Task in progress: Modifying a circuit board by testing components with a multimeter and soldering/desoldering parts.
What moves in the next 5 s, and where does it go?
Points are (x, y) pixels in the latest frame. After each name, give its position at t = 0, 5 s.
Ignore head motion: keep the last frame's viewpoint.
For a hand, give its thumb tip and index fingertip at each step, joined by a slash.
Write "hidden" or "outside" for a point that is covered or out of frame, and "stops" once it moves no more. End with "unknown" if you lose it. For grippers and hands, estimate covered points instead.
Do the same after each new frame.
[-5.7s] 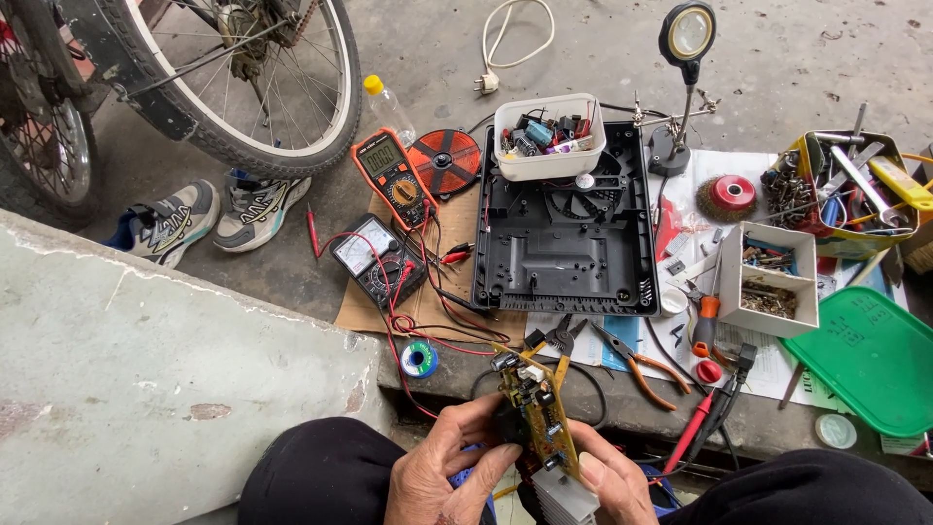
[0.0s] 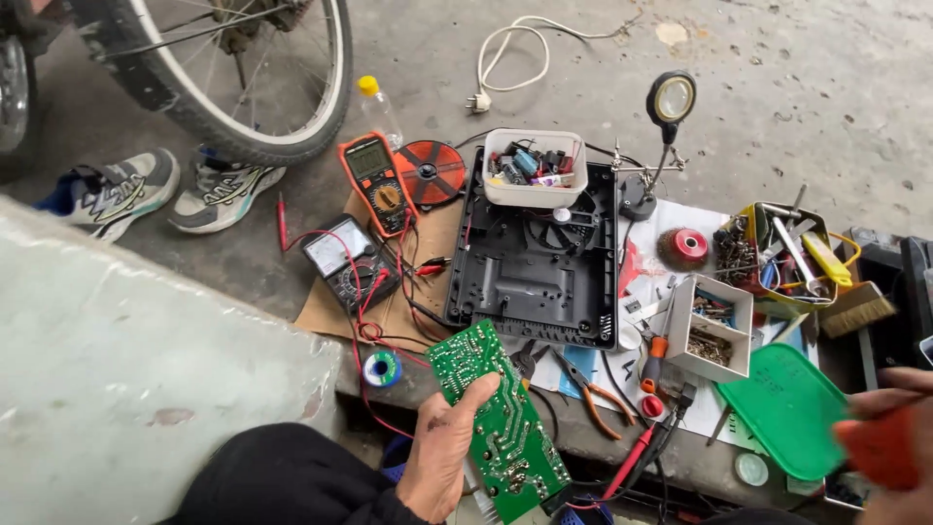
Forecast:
green and tan circuit board: (499, 420) (479, 428)
orange soldering gun: (886, 445) (641, 489)
left hand: (490, 386)/(499, 390) (470, 391)/(464, 413)
right hand: (921, 393)/(893, 380) (590, 517)/(590, 461)

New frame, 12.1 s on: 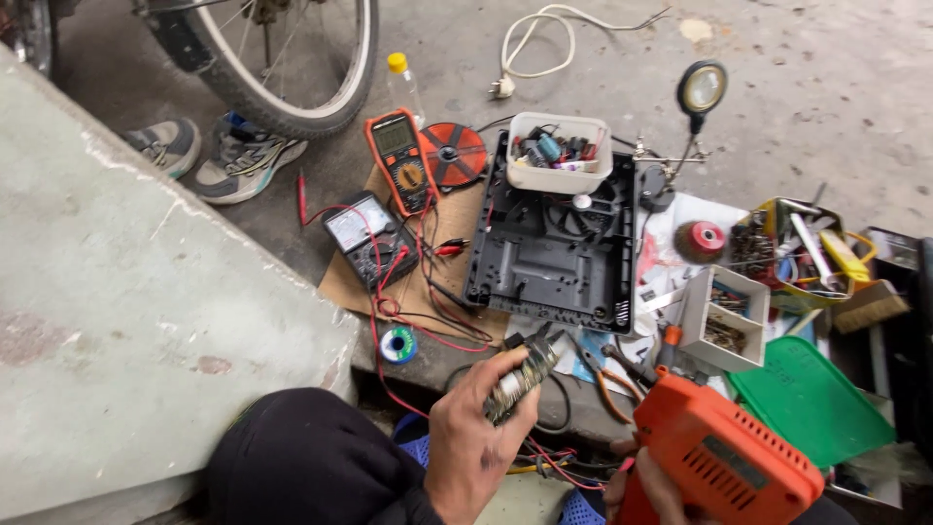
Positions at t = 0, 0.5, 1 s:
green and tan circuit board: (520, 382) (581, 471) (573, 460)
orange soldering gun: (717, 452) (745, 431) (742, 427)
left hand: (533, 399)/(528, 361) (590, 465)/(605, 415) (582, 466)/(592, 406)
right hand: (664, 454)/(641, 430) (694, 430)/(705, 407) (694, 428)/(696, 409)

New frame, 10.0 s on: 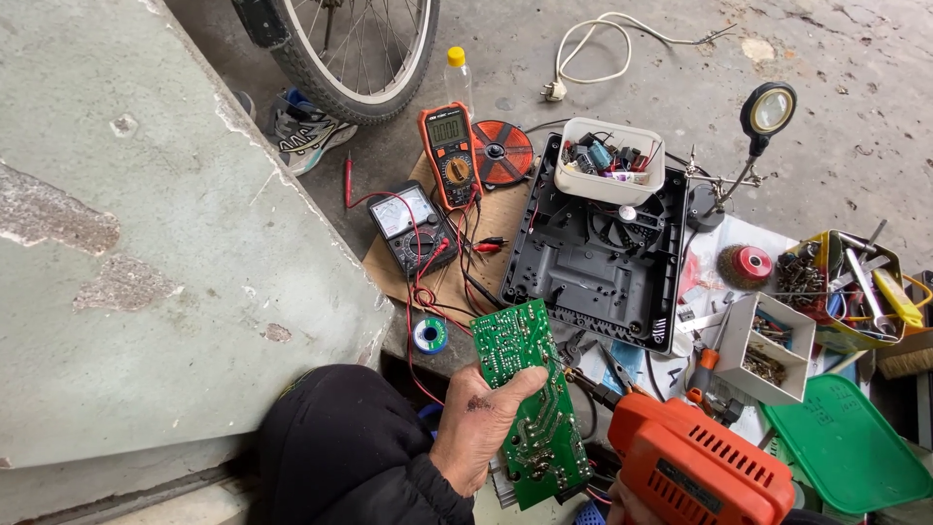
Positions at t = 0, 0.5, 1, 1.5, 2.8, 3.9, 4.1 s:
green and tan circuit board: (531, 401) (530, 399) (540, 390) (646, 484) (594, 382) stops
orange soldering gun: hidden hidden (782, 493) outside (876, 421) (900, 447) (894, 443)
left hand: (538, 376)/(539, 377) (538, 376)/(538, 375) (558, 397)/(548, 371) (649, 477)/(656, 429) (603, 406)/(621, 360) (599, 371)/(609, 349) (600, 368)/(610, 347)

